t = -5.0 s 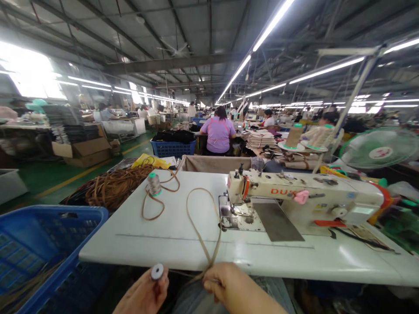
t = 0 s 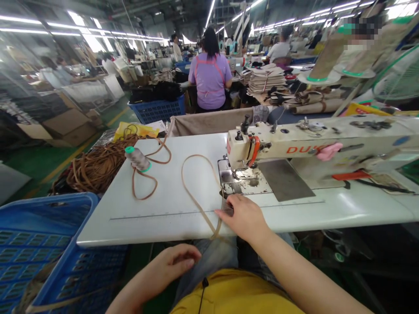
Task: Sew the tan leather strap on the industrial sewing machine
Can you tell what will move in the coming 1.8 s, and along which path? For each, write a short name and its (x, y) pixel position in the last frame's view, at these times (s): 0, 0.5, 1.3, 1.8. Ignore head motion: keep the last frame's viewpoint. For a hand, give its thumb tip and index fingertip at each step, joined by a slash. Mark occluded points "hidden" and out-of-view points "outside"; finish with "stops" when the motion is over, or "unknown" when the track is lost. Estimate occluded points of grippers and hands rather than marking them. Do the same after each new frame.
tan leather strap: (196, 204) (196, 204) (238, 198) (240, 193)
pink-handled thread snips: (228, 210) (233, 203) (253, 207) (259, 215)
left hand: (195, 259)/(200, 256) (203, 217)/(205, 207) (238, 196)/(237, 193) (241, 185)/(237, 183)
right hand: (219, 208)/(228, 206) (226, 206)/(227, 207) (237, 207)/(240, 211) (246, 219)/(251, 223)

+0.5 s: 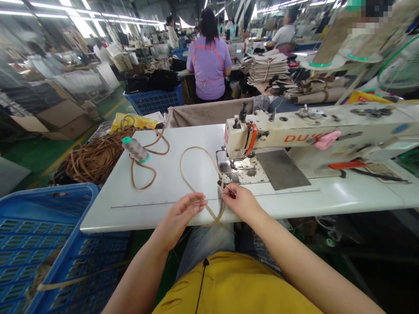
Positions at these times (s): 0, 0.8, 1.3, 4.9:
tan leather strap: (193, 189) (235, 186) (237, 181) (227, 178)
pink-handled thread snips: (230, 192) (250, 195) (255, 203) hidden
left hand: (201, 205)/(203, 196) (235, 185)/(234, 183) (239, 175)/(235, 173) (231, 179)/(227, 174)
right hand: (224, 195)/(225, 196) (234, 195)/(237, 199) (243, 206)/(247, 210) unknown

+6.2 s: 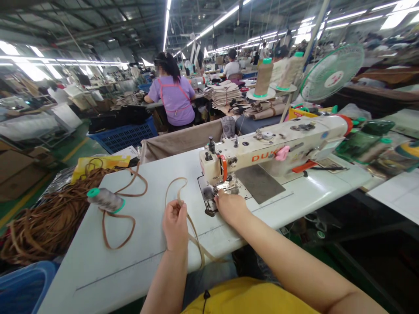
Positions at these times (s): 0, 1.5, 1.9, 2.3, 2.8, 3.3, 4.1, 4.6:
tan leather strap: (185, 212) (202, 219) (203, 220) (204, 221) (203, 223) (203, 224) (203, 223) (206, 220)
pink-handled thread snips: (215, 193) (215, 216) (215, 216) (216, 216) (214, 218) (216, 218) (213, 219) (220, 221)
left hand: (184, 203)/(182, 203) (202, 205)/(203, 208) (205, 205)/(205, 209) (205, 205)/(206, 210) (209, 207)/(208, 211) stops
right hand: (217, 200)/(221, 197) (218, 219)/(215, 216) (218, 218)/(216, 213) (218, 218)/(217, 214) (218, 221)/(215, 215) (218, 220)/(216, 216) (217, 222)/(217, 219) (217, 229)/(210, 213)

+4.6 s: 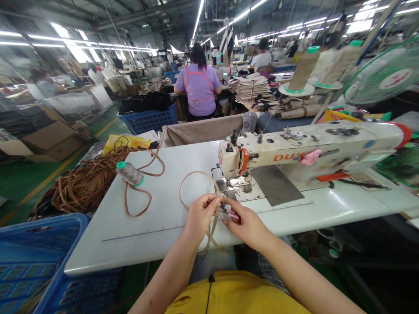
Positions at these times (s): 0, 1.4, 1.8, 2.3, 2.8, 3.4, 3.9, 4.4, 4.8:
tan leather strap: (217, 209) (181, 203) (189, 206) (198, 209) (198, 209) (202, 210) (203, 212) stops
pink-handled thread snips: (230, 213) (224, 248) (216, 212) (211, 211) (211, 209) (218, 203) (216, 211) (217, 209) (270, 187)
left hand: (221, 197)/(221, 202) (176, 177)/(175, 180) (192, 186)/(190, 191) (202, 192)/(197, 196) (203, 191)/(199, 196) (209, 196)/(203, 198) (210, 196)/(205, 201) (211, 194)/(208, 200) (208, 198)/(210, 199)
right hand: (226, 220)/(221, 204) (225, 238)/(227, 244) (213, 215)/(215, 214) (212, 213)/(214, 212) (212, 213)/(214, 211) (220, 205)/(220, 213) (215, 214)/(217, 217) (219, 211)/(220, 216) (271, 191)/(266, 190)

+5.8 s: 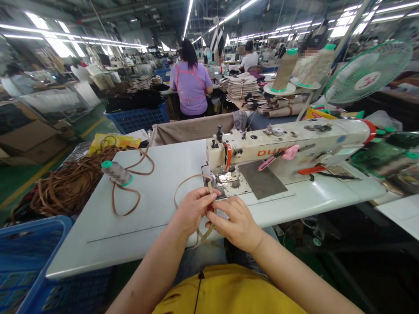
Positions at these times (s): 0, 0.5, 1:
tan leather strap: (210, 201) (213, 197) (222, 202)
left hand: (220, 193)/(219, 193) (210, 180)/(208, 180) (226, 195)/(225, 193)
right hand: (214, 217)/(204, 214) (227, 222)/(219, 213) (238, 217)/(230, 211)

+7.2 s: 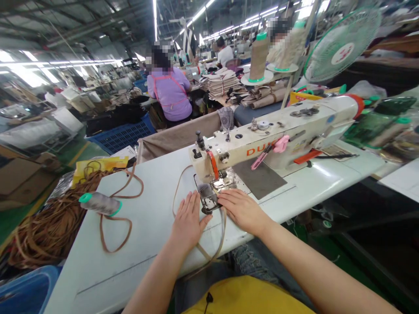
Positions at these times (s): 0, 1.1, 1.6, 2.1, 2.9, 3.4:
left hand: (207, 213)/(200, 194) (201, 205)/(197, 194) (176, 194)/(175, 181) (205, 232)/(208, 226) (191, 206)/(188, 201) (197, 200)/(195, 201)
right hand: (223, 207)/(215, 202) (221, 207)/(217, 203) (227, 207)/(218, 206) (227, 215)/(218, 215) (227, 215)/(221, 217) (227, 214)/(221, 217)

